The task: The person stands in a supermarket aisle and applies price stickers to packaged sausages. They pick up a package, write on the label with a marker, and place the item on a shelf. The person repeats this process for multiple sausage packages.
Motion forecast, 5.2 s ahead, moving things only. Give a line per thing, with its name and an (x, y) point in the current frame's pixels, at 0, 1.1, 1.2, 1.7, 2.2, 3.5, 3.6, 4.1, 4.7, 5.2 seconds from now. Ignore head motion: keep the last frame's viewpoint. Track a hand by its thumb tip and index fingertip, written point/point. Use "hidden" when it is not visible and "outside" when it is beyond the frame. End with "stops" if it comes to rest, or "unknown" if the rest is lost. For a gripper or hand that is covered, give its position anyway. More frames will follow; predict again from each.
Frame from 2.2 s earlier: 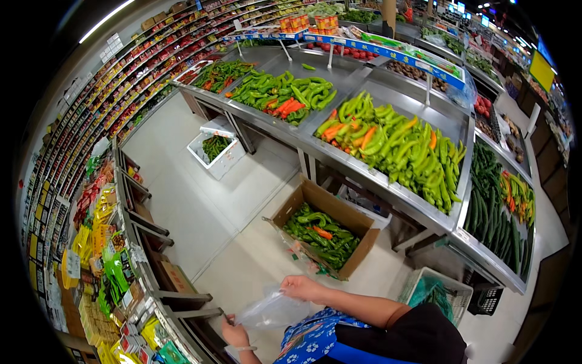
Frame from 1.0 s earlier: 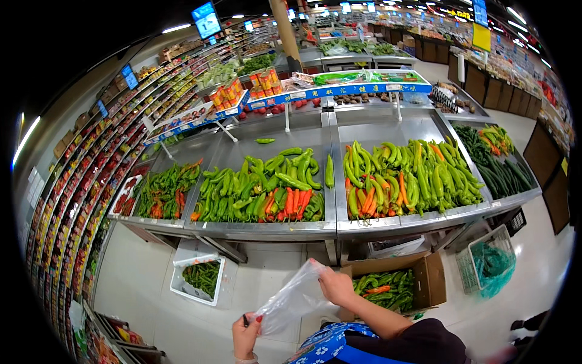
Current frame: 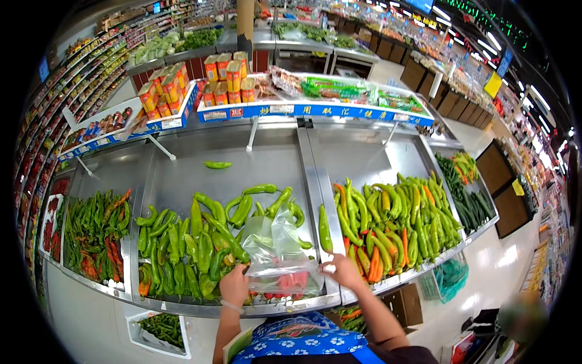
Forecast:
clear plastic bag: (277, 255) (282, 283) stops
black marker pen: (246, 269) (225, 238) (242, 220) (263, 255) hidden (246, 265) (252, 271) stops
clear pack of sausages: (286, 84) (325, 61) (325, 84) (289, 211) (278, 221) (285, 239) (294, 248) (298, 250) stops
left hand: (247, 276)/(244, 271) (237, 231)/(241, 230) (256, 211)/(259, 208) (261, 228)/(270, 222) (277, 256)/(255, 217) (272, 276)/(252, 236) (279, 280)/(260, 240) (279, 282)/(264, 242) stops
right hand: (322, 273)/(321, 265) (341, 69)/(340, 72) (354, 97)/(351, 95) (310, 237)/(314, 221) (296, 250)/(299, 225) (313, 238)/(307, 230) (325, 218)/(317, 214) (325, 225)/(320, 218) (326, 225)/(322, 220) (327, 225)/(325, 221)

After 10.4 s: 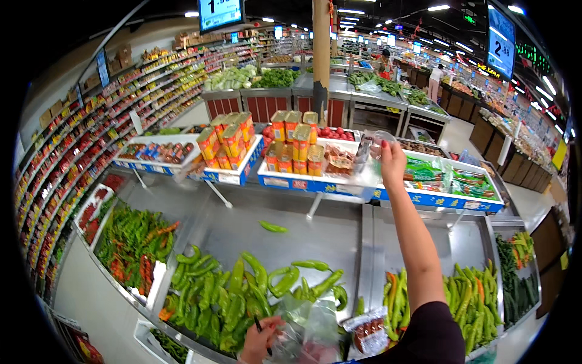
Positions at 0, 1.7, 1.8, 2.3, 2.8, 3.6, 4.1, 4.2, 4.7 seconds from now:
black marker pen: (262, 334) hidden hidden outside hidden hidden (310, 343) (308, 346) (298, 357)
clear pack of sausages: (373, 157) outside outside outside outside outside outside outside outside
left hand: (272, 327)/(277, 319) outside/(305, 347) outside/(332, 356) outside outside/(379, 356) (355, 359)/(360, 346) (334, 349)/(340, 338) (323, 348)/(329, 340) (317, 349)/(323, 351)
right hand: (384, 142)/(380, 143) (333, 352)/(329, 350) (347, 350)/(344, 350) outside outside outside outside outside/(361, 363) outside

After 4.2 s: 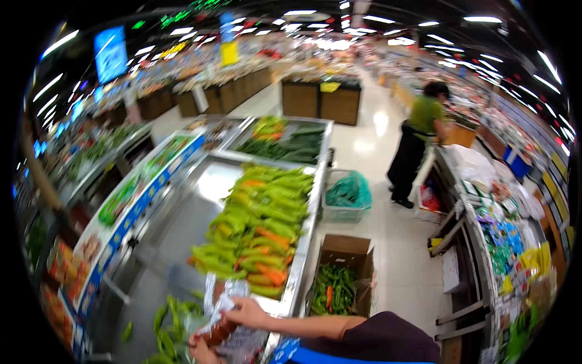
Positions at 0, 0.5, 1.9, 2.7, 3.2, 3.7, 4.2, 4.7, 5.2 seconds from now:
black marker pen: (196, 343) (202, 353) (195, 356) (201, 346) outside outside (203, 336) hidden hidden
clear pack of sausages: (227, 332) (229, 337) (217, 337) (222, 324) (238, 290) stops
clear pack of sausages: (88, 248) (88, 248) (88, 248) (88, 248) (88, 248) (92, 245) (162, 311) (191, 336) (205, 333)
left hand: (200, 333)/(198, 326) (195, 337)/(203, 334) (189, 341)/(196, 337) (196, 331)/(202, 326) (185, 355)/(189, 351) outside (181, 330)/(185, 318) (207, 347)/(193, 340) (220, 348)/(204, 341)
right hand: (224, 312)/(228, 310) (229, 311)/(226, 314) (223, 315)/(215, 318) (224, 302)/(221, 305) (172, 265)/(166, 255) (100, 242)/(103, 239) (184, 294)/(184, 296) (205, 299)/(197, 303) (215, 305)/(205, 305)

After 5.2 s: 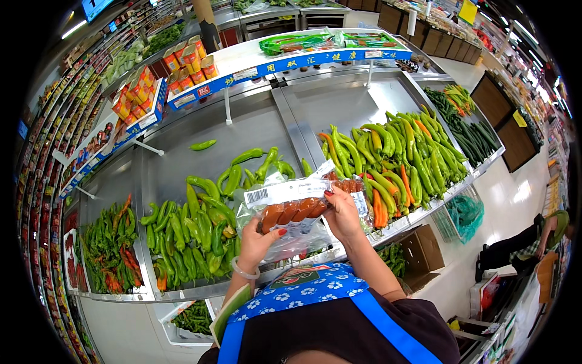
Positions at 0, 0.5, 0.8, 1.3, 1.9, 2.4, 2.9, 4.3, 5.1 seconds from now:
black marker pen: hidden hidden hidden hidden hidden (237, 211) (227, 230) hidden hidden
clear pack of sausages: (291, 209) (293, 211) (271, 200) (262, 185) (268, 177) (260, 140) (237, 58) (230, 59) (230, 59)
left hand: (284, 231)/(275, 213) (284, 229)/(279, 218) (268, 219)/(262, 204) (264, 211)/(254, 197) (266, 200)/(258, 189) (250, 200)/(244, 196) (237, 219)/(239, 220) (287, 222)/(288, 222) (333, 196)/(333, 190)
right hand: (325, 194)/(315, 185) (331, 196)/(318, 186) (315, 223)/(307, 201) (283, 202)/(272, 194) (284, 196)/(274, 186) (291, 146)/(287, 135) (241, 85)/(236, 69) (343, 231)/(357, 207) (355, 214)/(358, 205)

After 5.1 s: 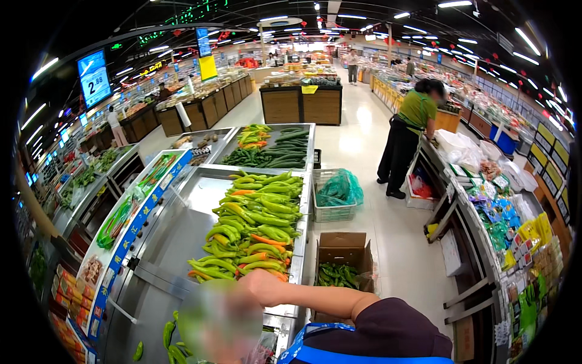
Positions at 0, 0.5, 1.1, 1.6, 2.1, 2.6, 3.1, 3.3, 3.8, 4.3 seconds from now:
clear pack of sausages: hidden hidden (200, 338) (90, 263) (92, 254) (95, 254) (74, 246) (78, 244) (95, 252) (95, 252)
left hand: (225, 308)/(222, 305) (228, 322)/(225, 317) (210, 362)/(208, 351) outside outside outside outside outside outside outside
right hand: (244, 305)/(239, 299) (242, 300)/(233, 288) (235, 326)/(226, 323) (112, 254)/(111, 255) (98, 268)/(92, 260) (107, 259)/(105, 256) (68, 226)/(70, 229) (65, 217)/(67, 221) (109, 271)/(108, 265) (121, 272)/(122, 270)

